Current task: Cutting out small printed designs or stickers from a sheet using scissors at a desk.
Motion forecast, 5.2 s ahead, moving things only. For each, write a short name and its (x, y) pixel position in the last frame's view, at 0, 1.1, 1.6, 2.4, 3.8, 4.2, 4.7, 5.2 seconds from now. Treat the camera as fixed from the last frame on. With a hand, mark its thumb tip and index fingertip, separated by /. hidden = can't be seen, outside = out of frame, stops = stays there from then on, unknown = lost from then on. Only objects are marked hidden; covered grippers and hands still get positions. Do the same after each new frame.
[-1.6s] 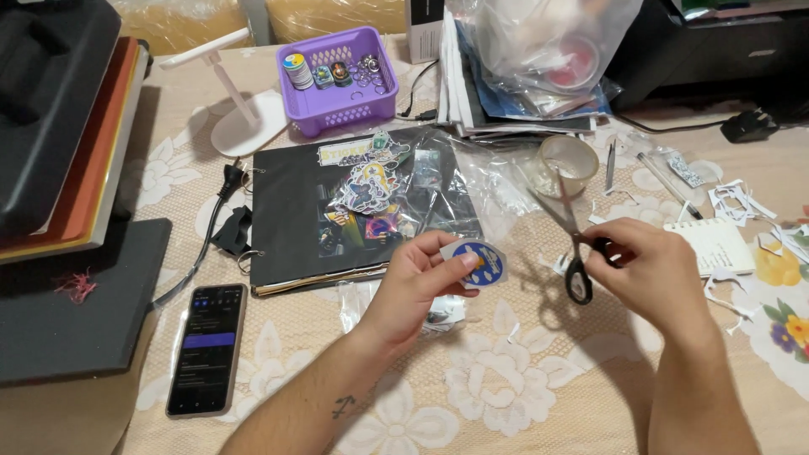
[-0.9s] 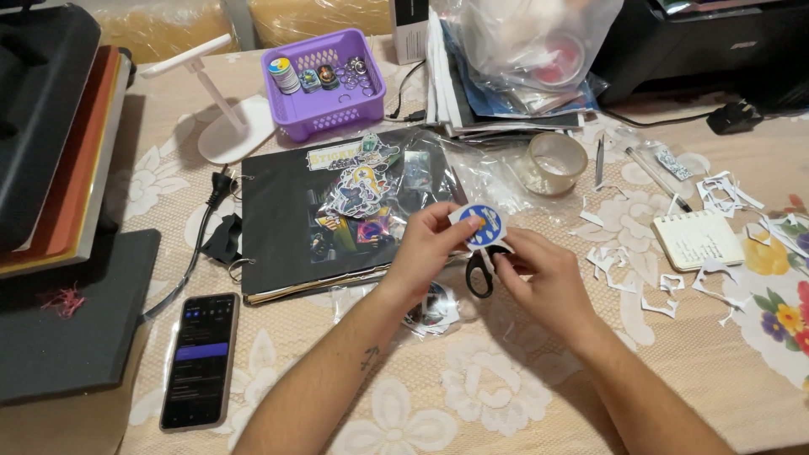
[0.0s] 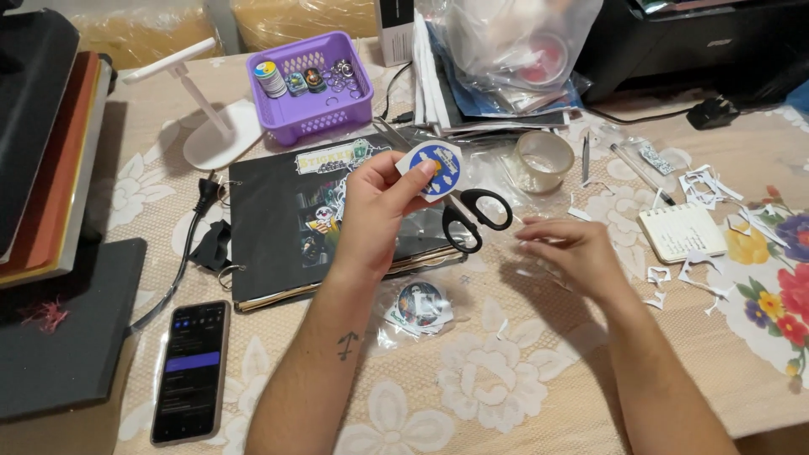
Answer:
round blue sticker: (431, 171) (440, 180) (422, 168) (406, 161) (430, 225) (429, 226) (418, 230) (410, 231)
black-handled scissors: (447, 195) (453, 204) (438, 192) (451, 199) (477, 253) (477, 254) (476, 256) (473, 260)
left hand: (433, 164)/(433, 170) (443, 172)/(442, 179) (424, 162)/(422, 168) (397, 160)/(402, 146) (452, 217)/(444, 259) (451, 219)/(440, 259) (443, 220)/(444, 257) (437, 225)/(419, 253)
right hand: (522, 252)/(519, 239) (520, 340)/(525, 273) (486, 225)/(456, 205) (442, 251)/(434, 189) (434, 300)/(457, 282) (434, 295)/(463, 294) (433, 294)/(461, 300) (439, 299)/(457, 300)

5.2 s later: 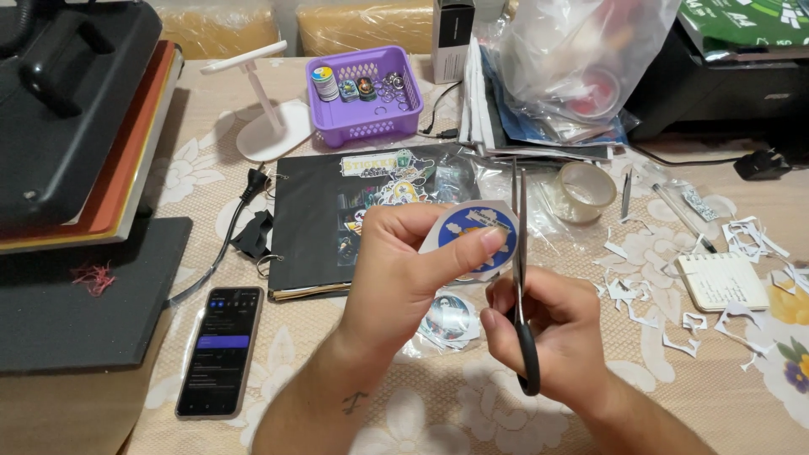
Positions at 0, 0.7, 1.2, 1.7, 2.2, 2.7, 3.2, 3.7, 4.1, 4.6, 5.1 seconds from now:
round blue sticker: (475, 240) (482, 228) (498, 246) (492, 245) (485, 246) (477, 247) (489, 234) (494, 248) (492, 247) (486, 246) (480, 248)
left hand: (502, 237)/(481, 262) (504, 227)/(488, 256) (528, 242)/(526, 256) (525, 245)/(513, 271) (511, 248)/(497, 264) (506, 250)/(467, 271) (510, 230)/(510, 234) (523, 242)/(507, 274) (523, 242)/(518, 274) (513, 244)/(503, 260) (509, 249)/(487, 271)
right hand: (483, 311)/(500, 314) (480, 308)/(504, 314) (496, 300)/(512, 297) (492, 302)/(516, 307) (494, 308)/(516, 310) (495, 314)/(515, 318) (495, 306)/(513, 307) (496, 306)/(517, 303) (499, 304)/(518, 306) (501, 308)/(521, 311) (502, 315)/(525, 321)

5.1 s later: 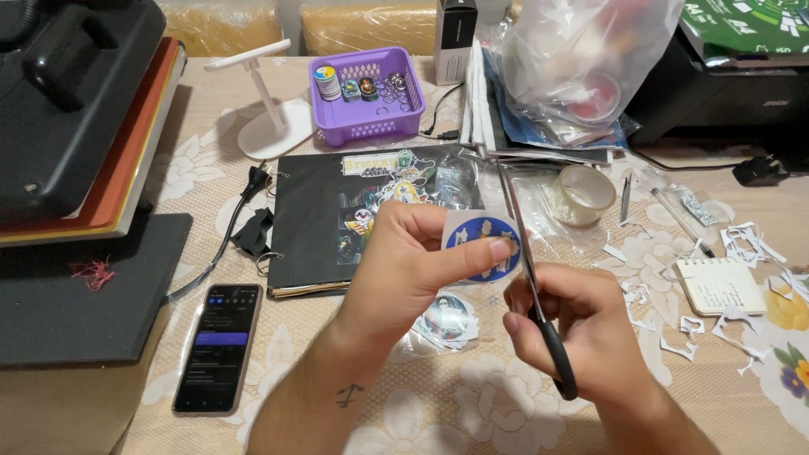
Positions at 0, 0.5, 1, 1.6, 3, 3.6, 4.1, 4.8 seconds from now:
round blue sticker: (482, 248) (476, 248) (487, 230) (498, 246) (481, 248) (497, 232) (504, 243) (495, 246)
black-handled scissors: (531, 279) (530, 281) (532, 272) (539, 276) (531, 281) (542, 271) (544, 270) (539, 276)
left hand: (511, 250)/(489, 271) (506, 255)/(487, 266) (505, 226)/(510, 221) (519, 240)/(524, 237) (507, 253)/(514, 239) (522, 237)/(502, 261) (523, 242)/(524, 249) (520, 250)/(520, 241)
right hand: (502, 316)/(525, 323) (510, 324)/(528, 328) (496, 309)/(517, 315) (501, 306)/(516, 301) (508, 319)/(527, 326) (509, 307)/(531, 314) (505, 302)/(527, 302) (508, 312)/(531, 315)

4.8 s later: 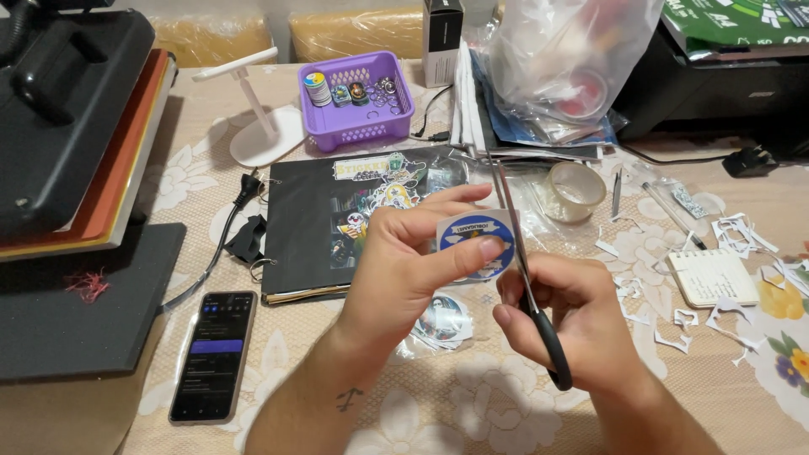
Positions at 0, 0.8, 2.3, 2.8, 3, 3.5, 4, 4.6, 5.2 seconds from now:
round blue sticker: (477, 245) (462, 257) (471, 252) (465, 251) (476, 243) (479, 252) (472, 253) (460, 261) (480, 248)
left hand: (501, 248)/(501, 239) (489, 266)/(479, 265) (500, 252)/(502, 250) (498, 254)/(496, 257) (496, 232)/(501, 226) (501, 240)/(507, 242) (499, 248)/(498, 250) (491, 261)/(498, 249) (502, 241)/(506, 239)
right hand: (495, 310)/(518, 312) (500, 326)/(518, 329) (492, 316)/(513, 321) (492, 320)/(515, 327) (494, 310)/(519, 316) (493, 308)/(514, 313) (495, 316)/(515, 322) (499, 328)/(517, 332) (499, 313)/(518, 314)

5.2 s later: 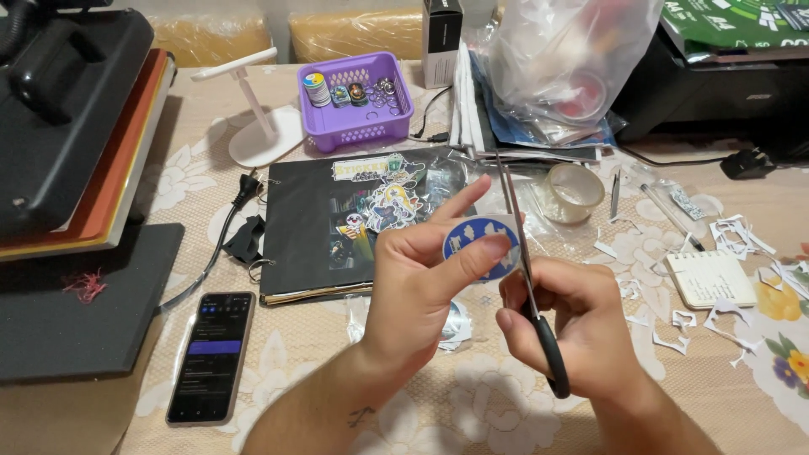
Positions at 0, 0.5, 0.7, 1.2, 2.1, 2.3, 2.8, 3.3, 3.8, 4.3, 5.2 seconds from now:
left hand: (502, 242)/(506, 240) (506, 244)/(508, 240) (505, 246)/(511, 232) (503, 255)/(497, 256) (504, 247)/(505, 253) (503, 245)/(504, 253) (504, 248)/(507, 239) (500, 255)/(506, 244) (505, 246)/(509, 238) (505, 250)/(508, 241) (495, 235)/(500, 229)

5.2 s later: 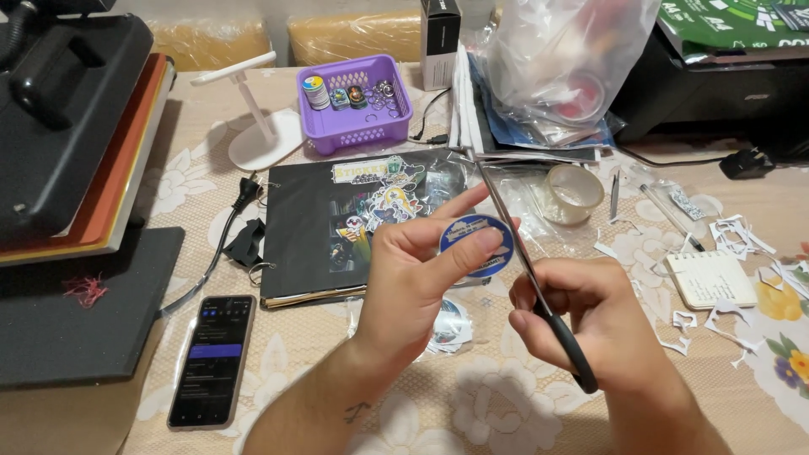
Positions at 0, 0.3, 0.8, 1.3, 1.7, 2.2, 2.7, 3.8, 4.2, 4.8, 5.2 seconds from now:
black-handled scissors: (531, 276) (529, 276) (529, 280) (539, 276) (761, 224) (541, 255) (519, 267) (517, 268) (518, 271) (517, 278) (519, 282)
left hand: (495, 238)/(500, 232) (505, 248)/(508, 244) (504, 254)/(505, 247) (495, 239)/(501, 239) (505, 241)/(514, 219) (486, 225)/(491, 244) (494, 229)/(493, 260) (495, 233)/(495, 258) (491, 234)/(486, 259) (489, 240)/(475, 264) (486, 243)/(475, 264)
right hand: (512, 314)/(527, 320) (503, 313)/(522, 317) (509, 316)/(527, 325) (513, 312)/(527, 316) (708, 219)/(712, 229) (499, 294)/(524, 293) (482, 298)/(505, 299) (480, 297)/(503, 304) (485, 305)/(505, 307) (489, 317)/(514, 323) (495, 323)/(517, 329)

